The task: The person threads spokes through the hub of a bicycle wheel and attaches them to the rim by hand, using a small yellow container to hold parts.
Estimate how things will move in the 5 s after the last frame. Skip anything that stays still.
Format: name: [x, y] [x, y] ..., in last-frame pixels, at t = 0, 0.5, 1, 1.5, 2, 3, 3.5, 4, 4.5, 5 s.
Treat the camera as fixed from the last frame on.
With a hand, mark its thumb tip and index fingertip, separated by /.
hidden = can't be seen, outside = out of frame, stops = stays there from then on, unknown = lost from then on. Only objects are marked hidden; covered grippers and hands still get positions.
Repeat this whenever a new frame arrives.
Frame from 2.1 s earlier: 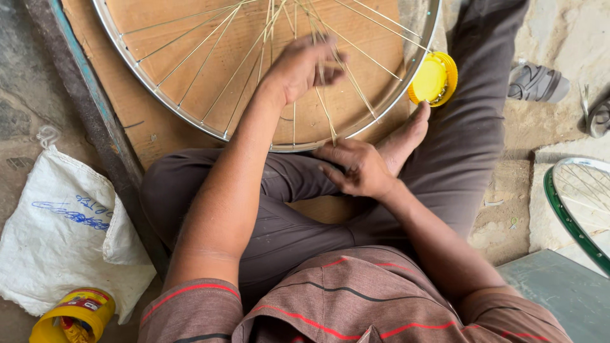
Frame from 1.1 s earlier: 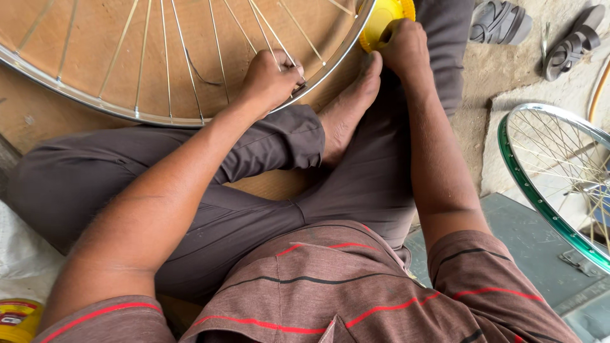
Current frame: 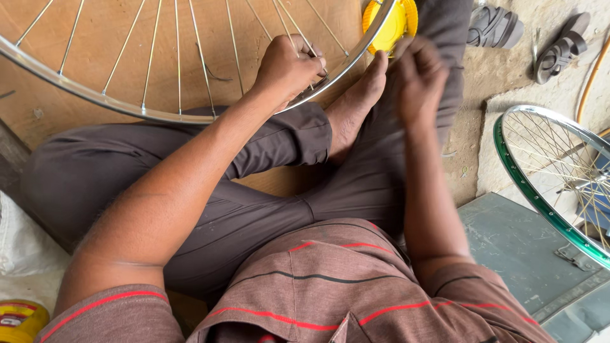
silver spoked bicycle wheel: [186, 40] [184, 37] [187, 32] [186, 22] [183, 13] outside outside outside outside outside
shallow yellow plastic lid: [390, 24] [390, 24] [390, 24] [390, 24] [390, 24] [390, 24] [390, 24] [401, 41] [398, 43] [396, 39]
left hand: [320, 64]/[319, 60] [321, 62]/[317, 50] [326, 66]/[321, 53] [326, 65]/[321, 54] [326, 66]/[323, 53] [332, 69]/[322, 56] [333, 71]/[319, 59] [334, 76]/[322, 63] [333, 76]/[321, 63] [325, 74]/[317, 61]
right hand: [396, 52]/[391, 53] [337, 86]/[341, 83] [334, 82]/[342, 86] [332, 83]/[339, 87] [333, 85]/[341, 85] [330, 84]/[338, 86] [331, 88]/[340, 89] [422, 51]/[424, 43] [419, 49]/[420, 45] [413, 53]/[415, 51]

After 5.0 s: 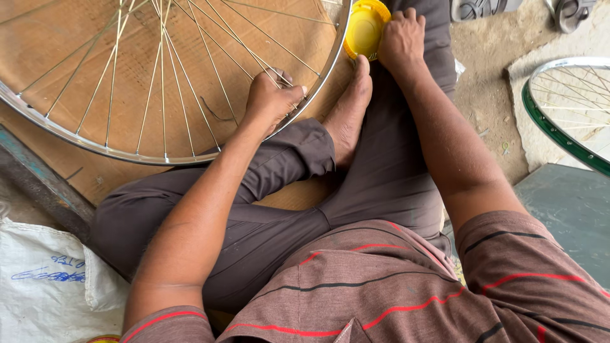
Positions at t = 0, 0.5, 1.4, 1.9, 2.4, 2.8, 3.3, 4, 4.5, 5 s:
silver spoked bicycle wheel: [152, 50] [158, 23] outside [149, 3] [151, 0] [155, 0] outside outside stops
shallow yellow plastic lid: [367, 30] [362, 34] [369, 51] [358, 59] stops
left hand: [301, 90]/[292, 81] [270, 108]/[247, 100] [288, 125]/[281, 110] [296, 103]/[284, 90] [303, 105]/[289, 97] [303, 105]/[289, 94] [304, 106]/[290, 95] [300, 109]/[286, 98] [296, 109]/[282, 98] [294, 109]/[277, 92]
right hand: [388, 35]/[389, 32] [383, 36]/[383, 32] [388, 43]/[390, 38] [322, 120]/[319, 115] [309, 117]/[317, 120] [301, 125]/[307, 119] [300, 126]/[312, 103] [303, 125]/[313, 103] [302, 125]/[316, 102] [301, 122]/[308, 113]

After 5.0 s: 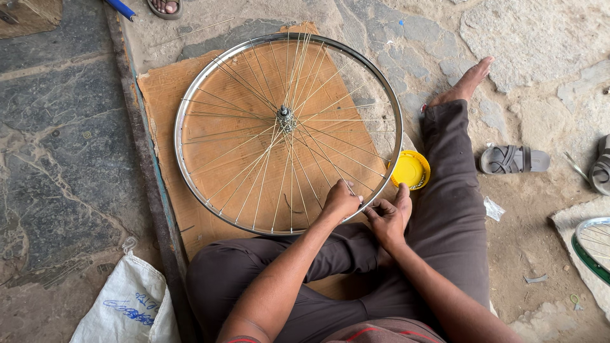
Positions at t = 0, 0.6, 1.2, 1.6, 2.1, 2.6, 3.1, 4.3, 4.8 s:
left hand: [361, 198]/[350, 185] [355, 202]/[346, 184] [380, 164]/[377, 144] [353, 199]/[354, 194] [362, 191]/[363, 189] [361, 196]/[361, 195] [359, 201]/[355, 198] [357, 213]/[348, 214] [338, 192]/[336, 189]
right hand: [365, 209]/[371, 203] [363, 206]/[368, 202] [362, 213]/[367, 211] [366, 211]/[374, 209] [369, 208]/[373, 204] [368, 210]/[373, 211] [361, 212]/[364, 211] [377, 213]/[377, 207] [352, 225]/[348, 214]

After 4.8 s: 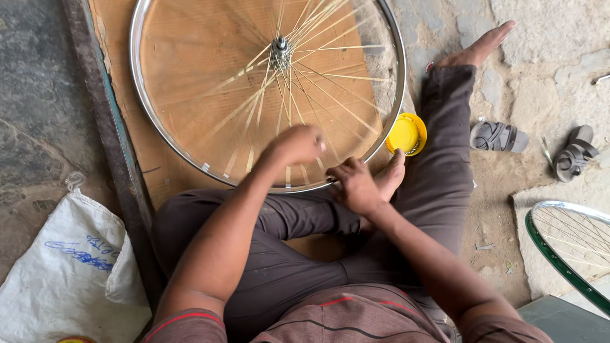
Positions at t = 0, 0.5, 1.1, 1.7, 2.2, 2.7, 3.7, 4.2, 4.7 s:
silver spoked bicycle wheel: [274, 62] [279, 69] [280, 62] [267, 62] [272, 68] [272, 61] [272, 38] [275, 54] [259, 91]
shallow yellow plastic lid: [405, 134] [405, 134] [405, 134] [405, 134] [402, 129] [401, 127] [409, 107] stops
left hand: [319, 148]/[316, 144] [304, 100]/[310, 103] [289, 112]/[290, 118] [320, 135]/[322, 132] [307, 148]/[305, 146] [319, 162]/[319, 160] [328, 154]/[327, 152] [352, 133]/[350, 132] [351, 134]/[349, 130]
right hand: [329, 186]/[327, 174] [329, 125]/[326, 125] [330, 56]/[329, 62] [339, 199]/[329, 188] [418, 138]/[418, 132] [424, 123]/[425, 125] unknown

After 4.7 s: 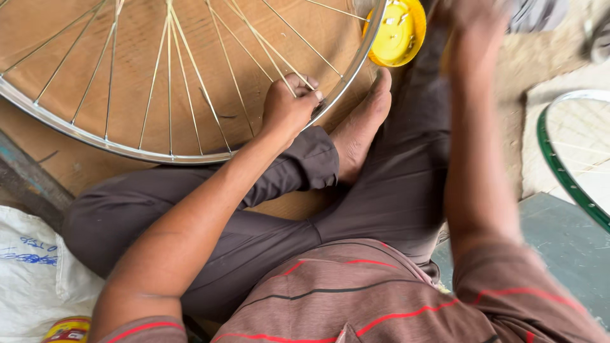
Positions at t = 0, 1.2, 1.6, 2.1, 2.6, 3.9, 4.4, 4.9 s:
silver spoked bicycle wheel: [172, 52] [178, 84] [177, 87] [191, 76] [193, 68] [171, 28] [175, 21] [177, 33]
shallow yellow plastic lid: [394, 30] [394, 30] [394, 30] [394, 30] [394, 30] [394, 30] [393, 44] [394, 46]
left hand: [319, 94]/[315, 88] [321, 102]/[314, 87] [320, 102]/[316, 89] [320, 104]/[316, 92] [324, 107]/[317, 96] [332, 100]/[319, 90] [332, 103]/[321, 91] [333, 98]/[316, 83]

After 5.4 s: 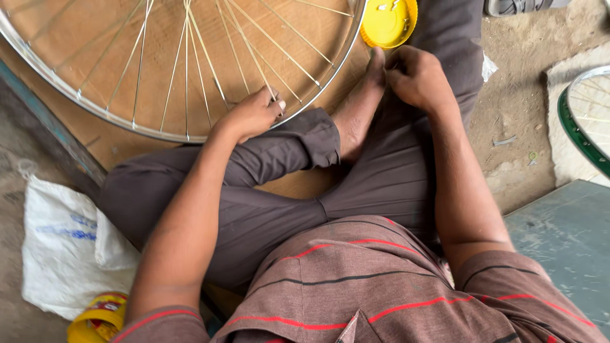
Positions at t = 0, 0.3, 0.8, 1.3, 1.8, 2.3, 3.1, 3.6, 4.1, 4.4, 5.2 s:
silver spoked bicycle wheel: [181, 48] [183, 56] [188, 77] [190, 76] [183, 67] [179, 64] [194, 58] [207, 50] [211, 58] [186, 74] [183, 64]
small metal spoke nipple: hidden [384, 74] [315, 101] [309, 98] [308, 93] hidden hidden hidden [311, 98] [307, 94] hidden
left hand: [281, 103]/[275, 105] [295, 92]/[286, 73] [304, 77]/[291, 61] [302, 80]/[291, 64] [301, 82]/[292, 68] [302, 80]/[299, 80] [306, 88]/[299, 89] [309, 90]/[300, 94] [296, 85]/[296, 80] [295, 79]/[294, 81] [303, 88]/[298, 89]
right hand: [391, 73]/[389, 63] [387, 73]/[380, 68] [322, 102]/[318, 96] [312, 97]/[317, 95] [311, 95]/[318, 91] [310, 98]/[312, 94] [310, 106]/[313, 98] [310, 107]/[313, 103] [314, 105]/[316, 101] [312, 103]/[314, 98] [309, 102]/[310, 97]

